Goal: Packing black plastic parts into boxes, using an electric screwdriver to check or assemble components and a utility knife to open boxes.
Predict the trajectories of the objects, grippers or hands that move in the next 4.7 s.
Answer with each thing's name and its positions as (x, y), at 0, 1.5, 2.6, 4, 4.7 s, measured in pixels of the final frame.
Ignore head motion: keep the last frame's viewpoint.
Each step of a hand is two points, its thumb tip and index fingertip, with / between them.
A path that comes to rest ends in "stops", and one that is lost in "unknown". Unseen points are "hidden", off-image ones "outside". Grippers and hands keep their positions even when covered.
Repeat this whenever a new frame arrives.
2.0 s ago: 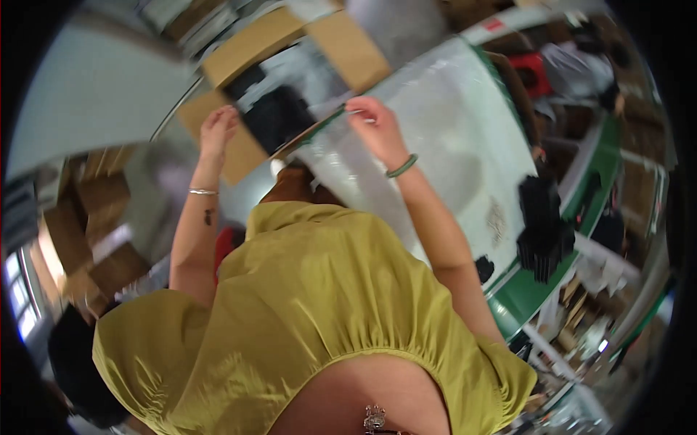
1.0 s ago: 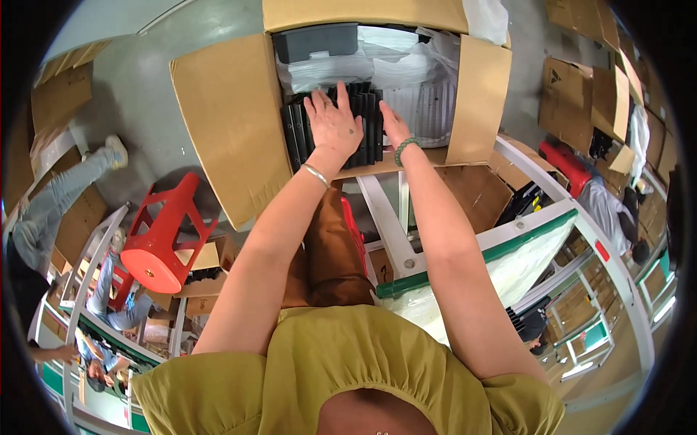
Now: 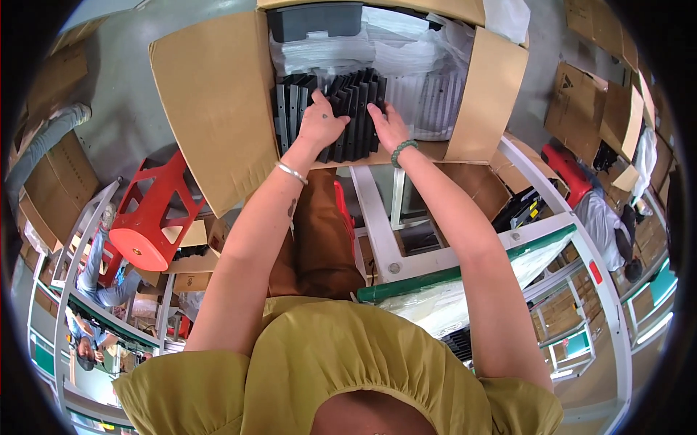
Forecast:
large stack of black plastic panels: (354, 114) (482, 258) (465, 356) (474, 332) (474, 335)
left hand: (344, 118)/(320, 85) (349, 263)/(394, 201) (496, 341)/(484, 328) (484, 319)/(478, 309) (472, 317)/(474, 294)
right hand: (369, 104)/(378, 104) (475, 382)/(559, 361) (453, 361)/(464, 348) (466, 331)/(464, 320) (441, 317)/(445, 317)

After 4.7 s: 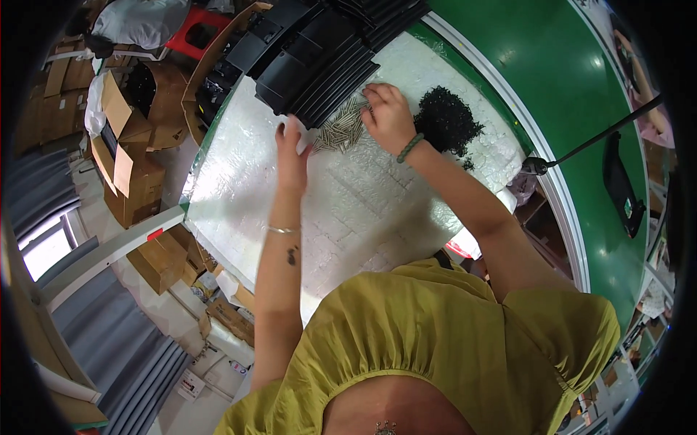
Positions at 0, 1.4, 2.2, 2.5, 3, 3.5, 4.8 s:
small stack of black plastic panels: (291, 365) (291, 365) (291, 365) (300, 347) (301, 335) (242, 387) (311, 264)
left hand: (296, 121)/(294, 120) (323, 233)/(298, 223) (338, 301)/(341, 295) (342, 298)/(343, 292) (345, 290)/(342, 284) (290, 338)/(287, 326) (331, 235)/(306, 218)
right hand: (367, 107)/(365, 92) (365, 163)/(350, 152) (327, 308)/(309, 297) (336, 302)/(313, 292) (332, 297)/(316, 286) (278, 342)/(275, 327) (355, 231)/(312, 217)

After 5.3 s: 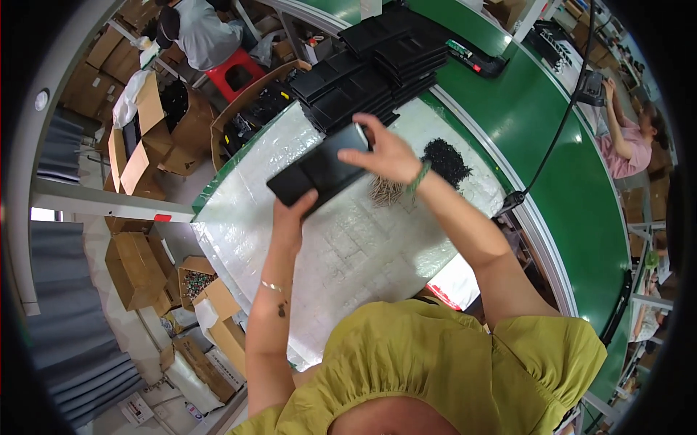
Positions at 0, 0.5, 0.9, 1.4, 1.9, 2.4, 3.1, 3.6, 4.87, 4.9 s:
small stack of black plastic panels: (319, 169) (313, 72) (320, 75) (324, 79) (332, 82) (332, 82) (332, 82) hidden hidden hidden
white foam wrapping sheet: (253, 327) (253, 327) (253, 327) (253, 327) (253, 327) (253, 327) (253, 327) (248, 314) (259, 350) (259, 353)
left hand: (315, 192)/(305, 175) (293, 79)/(297, 82) (306, 84)/(309, 89) (309, 86)/(306, 101) (272, 122)/(273, 122) (264, 355)/(267, 353) (284, 351)/(282, 348) (291, 315)/(295, 316) (263, 349)/(251, 349) (262, 350)/(251, 350)
right hand: (348, 156)/(361, 116) (329, 51)/(337, 41) (340, 53)/(345, 43) (344, 65)/(349, 54) (376, 97)/(381, 83) (303, 329)/(289, 325) (271, 302)/(249, 295) (226, 286)/(212, 300) (245, 338)/(248, 336) (248, 345)/(252, 346)

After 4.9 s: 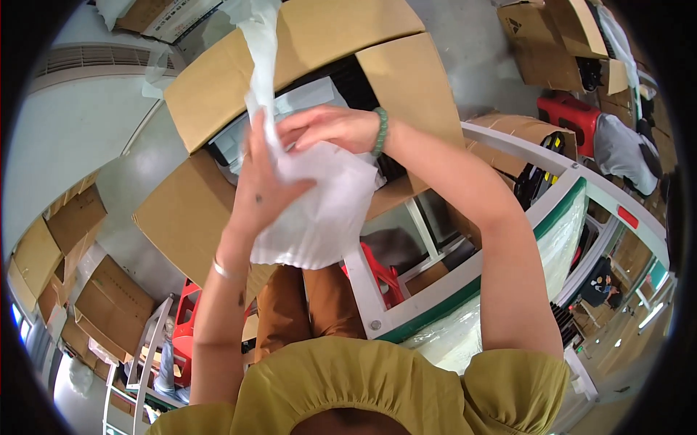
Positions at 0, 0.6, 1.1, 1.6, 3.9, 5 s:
white foam wrapping sheet: (305, 190) (230, 372) (213, 355) (159, 352) (39, 240) hidden
left hand: (301, 178)/(287, 137) (175, 80)/(180, 80) (270, 264)/(281, 261) (151, 345)/(151, 342) (68, 354)/(70, 355) (77, 299)/(86, 301)
right hand: (306, 131)/(287, 123) (140, 215)/(119, 163) (153, 264)/(145, 246) (190, 373)/(179, 354) (36, 268)/(38, 265) (148, 333)/(155, 332)

